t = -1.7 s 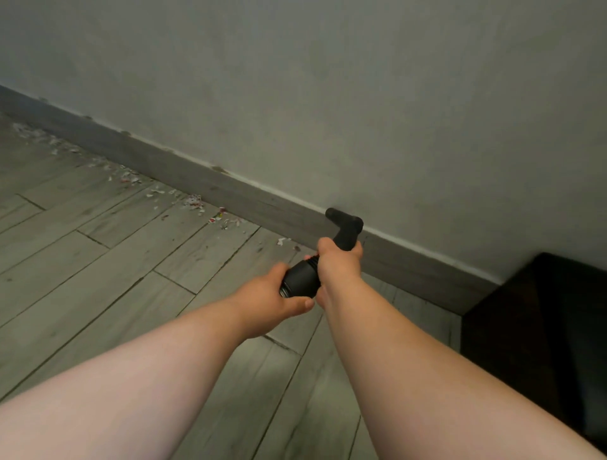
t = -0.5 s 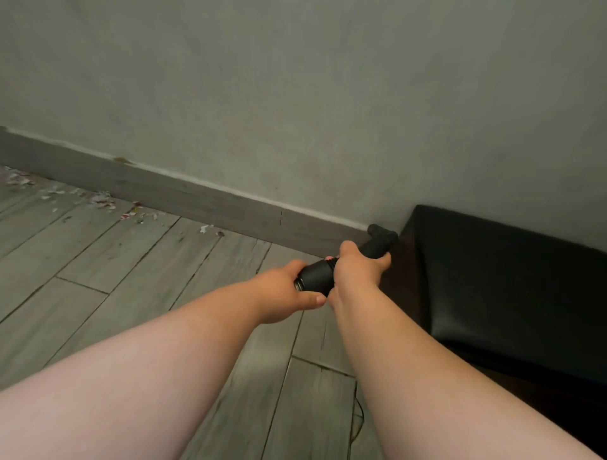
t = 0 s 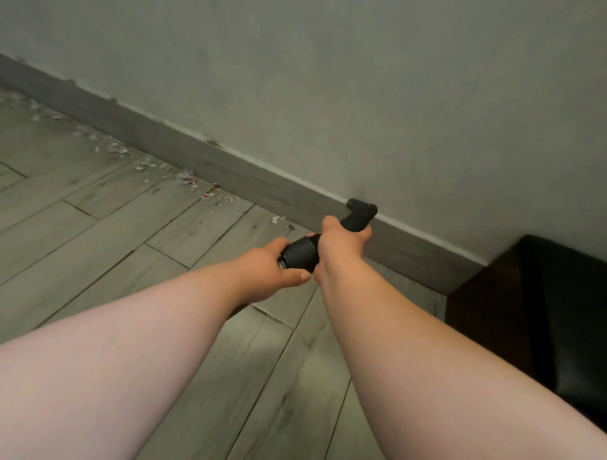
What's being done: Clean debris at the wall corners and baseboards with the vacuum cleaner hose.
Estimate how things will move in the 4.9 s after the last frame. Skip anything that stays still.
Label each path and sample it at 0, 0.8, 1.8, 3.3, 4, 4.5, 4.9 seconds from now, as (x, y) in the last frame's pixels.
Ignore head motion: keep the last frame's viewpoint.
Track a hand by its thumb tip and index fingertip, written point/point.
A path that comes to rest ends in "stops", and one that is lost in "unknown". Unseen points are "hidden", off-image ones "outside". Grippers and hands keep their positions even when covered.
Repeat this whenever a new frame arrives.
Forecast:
vacuum hose with black nozzle: (306, 251) (220, 251) (301, 243) (303, 250) (266, 249) (258, 249) (257, 239)
left hand: (309, 272)/(296, 248) (219, 281)/(207, 246) (277, 284)/(280, 221) (287, 276)/(292, 230) (258, 277)/(252, 230) (247, 277)/(246, 231) (247, 266)/(243, 222)
right hand: (326, 225)/(360, 221) (234, 217)/(289, 198) (308, 219)/(339, 213) (307, 235)/(328, 223) (266, 230)/(287, 217) (261, 229)/(282, 218) (259, 220)/(280, 208)

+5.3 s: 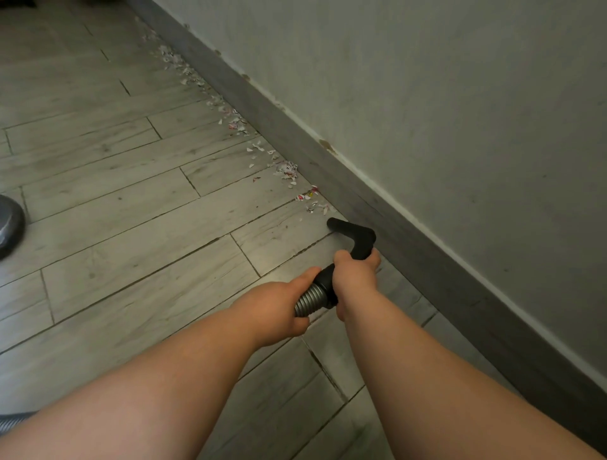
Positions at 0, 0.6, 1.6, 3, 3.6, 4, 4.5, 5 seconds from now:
vacuum hose with black nozzle: (328, 281) (333, 266) (314, 223) (276, 258) (297, 282) (301, 274) (305, 274) (308, 269)
left hand: (307, 314)/(319, 257) (314, 294)/(323, 241) (305, 252)/(299, 204) (257, 301)/(258, 240) (279, 326)/(283, 260) (279, 314)/(285, 254) (284, 314)/(290, 252) (287, 305)/(292, 247)
right hand: (341, 259)/(373, 247) (345, 243)/(377, 234) (315, 202)/(344, 186) (276, 235)/(304, 219) (300, 255)/(332, 240) (305, 247)/(331, 233) (308, 247)/(339, 235) (316, 243)/(350, 230)

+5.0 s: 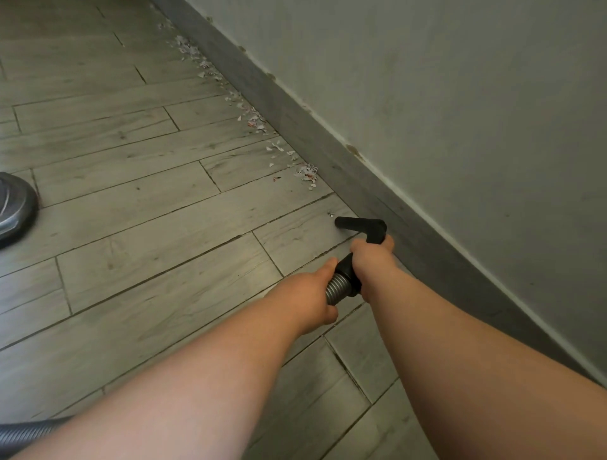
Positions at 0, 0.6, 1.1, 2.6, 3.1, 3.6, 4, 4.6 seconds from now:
vacuum hose with black nozzle: (348, 271) (328, 264) (314, 303) (361, 296) (374, 281) (349, 251) (341, 224) (332, 228)
left hand: (332, 306)/(335, 249) (314, 301)/(313, 244) (305, 357)/(299, 284) (349, 340)/(351, 272) (354, 312)/(367, 257) (333, 282)/(343, 232) (330, 254)/(332, 207) (318, 263)/(322, 216)
right hand: (356, 247)/(386, 236) (331, 241)/(361, 225) (310, 275)/(331, 256) (363, 269)/(389, 255) (384, 260)/(414, 254) (359, 229)/(389, 219) (346, 204)/(374, 192) (331, 209)/(357, 195)

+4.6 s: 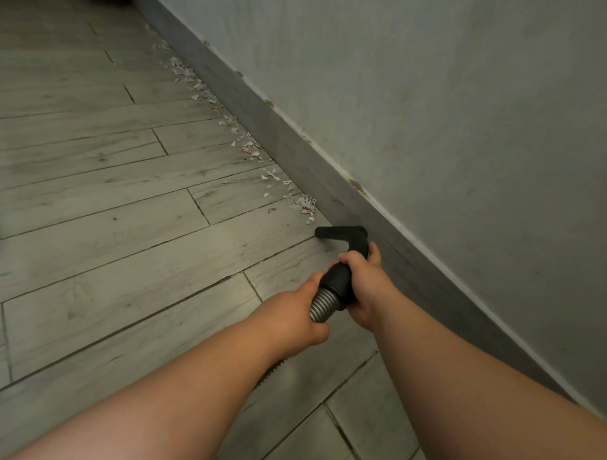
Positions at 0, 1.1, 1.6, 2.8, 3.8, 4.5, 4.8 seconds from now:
vacuum hose with black nozzle: (339, 281) (321, 263) (340, 278) (434, 338) (358, 260) (323, 216) (309, 190)
left hand: (324, 327)/(327, 267) (306, 305)/(309, 247) (317, 323)/(332, 264) (395, 389)/(446, 318) (329, 300)/(358, 232) (299, 253)/(318, 191) (287, 226)/(306, 170)
right hand: (337, 258)/(364, 239) (326, 241)/(350, 230) (336, 258)/(344, 258) (449, 308)/(464, 293) (373, 232)/(399, 227) (336, 189)/(361, 186) (320, 167)/(345, 166)

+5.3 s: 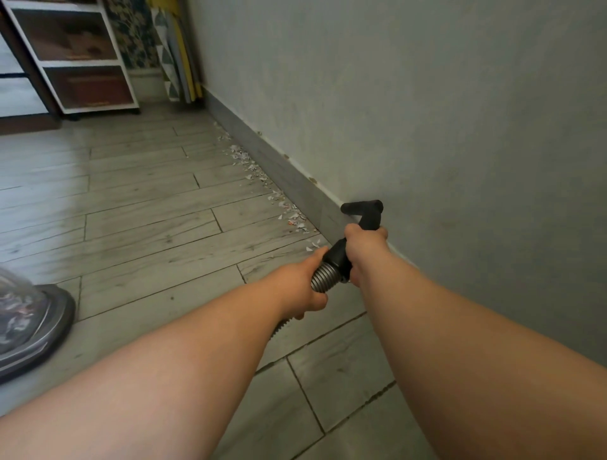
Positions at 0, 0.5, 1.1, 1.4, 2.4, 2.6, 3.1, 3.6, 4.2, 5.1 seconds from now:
vacuum hose with black nozzle: (339, 257) (373, 291) (502, 442) outside outside outside outside outside outside (431, 459)
left hand: (322, 297)/(330, 241) (350, 339)/(371, 272) outside/(512, 416) outside outside outside outside outside outside outside/(421, 420)
right hand: (347, 234)/(373, 228) (383, 266)/(411, 263) (509, 392)/(528, 380) outside outside outside outside outside outside (444, 424)/(462, 413)

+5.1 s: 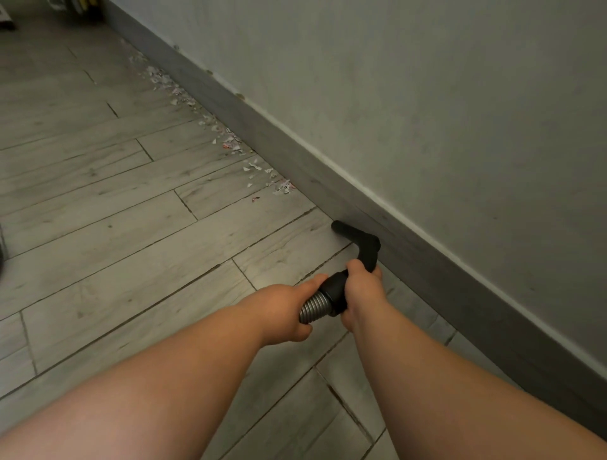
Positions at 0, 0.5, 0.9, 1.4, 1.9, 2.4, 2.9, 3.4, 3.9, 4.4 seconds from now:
vacuum hose with black nozzle: (337, 289) (315, 250) (315, 255) (299, 247) (270, 230) (301, 213) (297, 223) (300, 220) (298, 216) (299, 207)
left hand: (310, 321)/(327, 263) (293, 279)/(305, 228) (293, 284)/(304, 233) (269, 287)/(284, 222) (235, 272)/(253, 204) (276, 239)/(293, 191) (277, 246)/(293, 201) (282, 245)/(296, 203) (283, 244)/(293, 199) (287, 235)/(292, 193)
right hand: (347, 267)/(364, 262) (322, 228)/(339, 225) (322, 233)/(340, 229) (308, 221)/(325, 219) (279, 199)/(299, 204) (308, 194)/(331, 192) (309, 203)/(337, 197) (311, 198)/(338, 194) (308, 194)/(333, 188) (306, 186)/(329, 180)

